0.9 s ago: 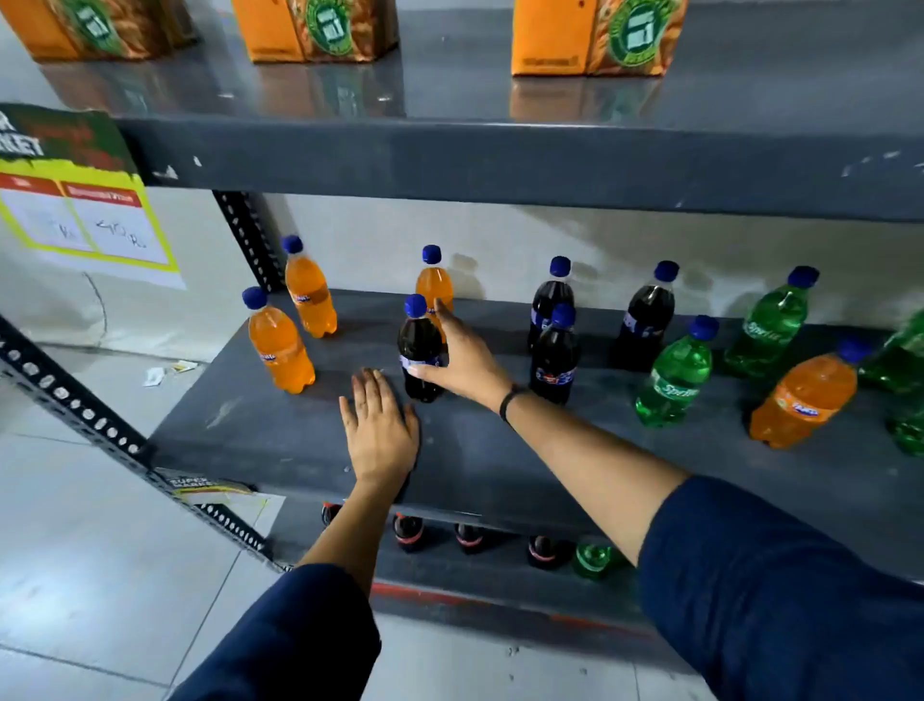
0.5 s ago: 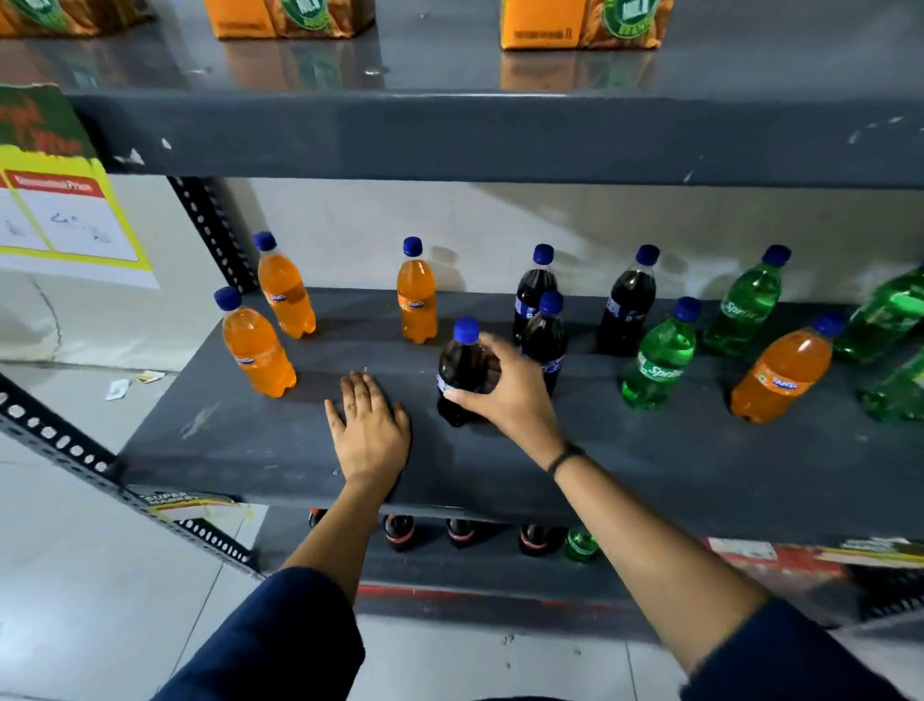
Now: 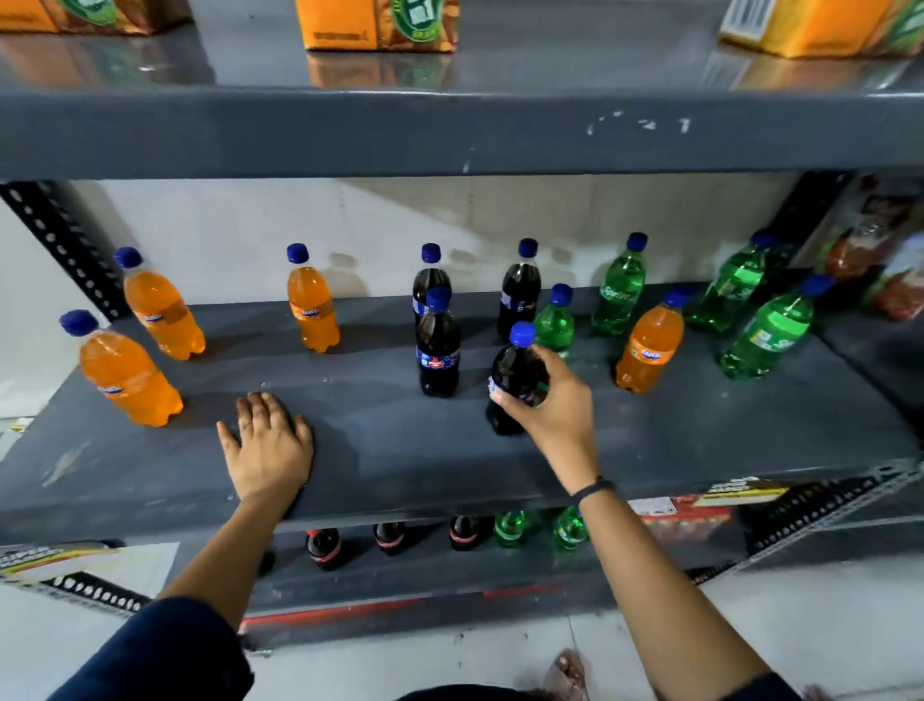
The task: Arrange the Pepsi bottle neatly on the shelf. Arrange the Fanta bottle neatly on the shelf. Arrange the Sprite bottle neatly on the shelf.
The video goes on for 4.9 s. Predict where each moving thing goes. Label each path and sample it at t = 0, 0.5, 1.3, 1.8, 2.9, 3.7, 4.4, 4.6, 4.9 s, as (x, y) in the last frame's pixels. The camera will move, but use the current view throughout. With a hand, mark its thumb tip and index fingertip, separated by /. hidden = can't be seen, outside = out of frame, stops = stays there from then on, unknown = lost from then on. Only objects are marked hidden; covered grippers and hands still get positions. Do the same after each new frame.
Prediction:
Pepsi bottle with blue cap: (515, 380) (513, 381) (513, 381) (513, 381) (513, 381) (513, 381) (536, 351) (549, 344) (542, 341)
orange Fanta bottle: (651, 344) (651, 343) (334, 358) (301, 351) (298, 363) stops
green Sprite bottle: (553, 327) (553, 327) (553, 327) (553, 327) (552, 338) (654, 336) stops
left hand: (295, 418)/(260, 396) (296, 417)/(264, 398) (290, 421)/(261, 397) (287, 420)/(258, 397) (417, 406)/(390, 379) (417, 405)/(394, 378) (417, 405)/(394, 377) (428, 407)/(397, 374) (454, 393)/(407, 367)
right hand: (491, 393)/(525, 347) (625, 364)/(670, 335) (316, 398)/(342, 346) (292, 389)/(325, 336) (527, 378)/(550, 340) (642, 374)/(685, 354) (517, 387)/(541, 355) (525, 380)/(555, 347) (522, 379)/(555, 347)

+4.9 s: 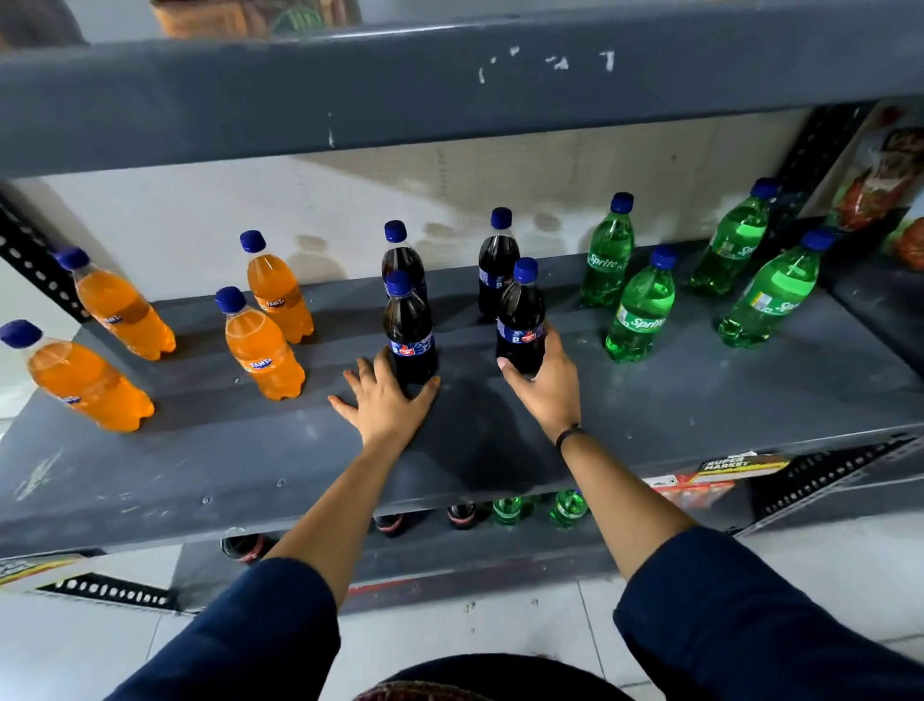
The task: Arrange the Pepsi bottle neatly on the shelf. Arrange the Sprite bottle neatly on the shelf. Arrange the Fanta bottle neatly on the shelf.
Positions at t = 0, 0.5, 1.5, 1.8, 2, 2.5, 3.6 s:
green Sprite bottle: (641, 308) (641, 308) (641, 308) (644, 308) (647, 306) (652, 301) (582, 340)
left hand: (432, 379)/(382, 355) (435, 372)/(389, 358) (639, 381)/(586, 352) (646, 349)/(600, 333) (644, 345)/(599, 334) (641, 348)/(598, 335) (139, 427)/(68, 434)
right hand: (502, 362)/(536, 324) (492, 361)/(517, 337) (730, 348)/(784, 328) (736, 335)/(773, 315) (740, 336)/(767, 318) (750, 337)/(788, 316) (255, 408)/(295, 359)

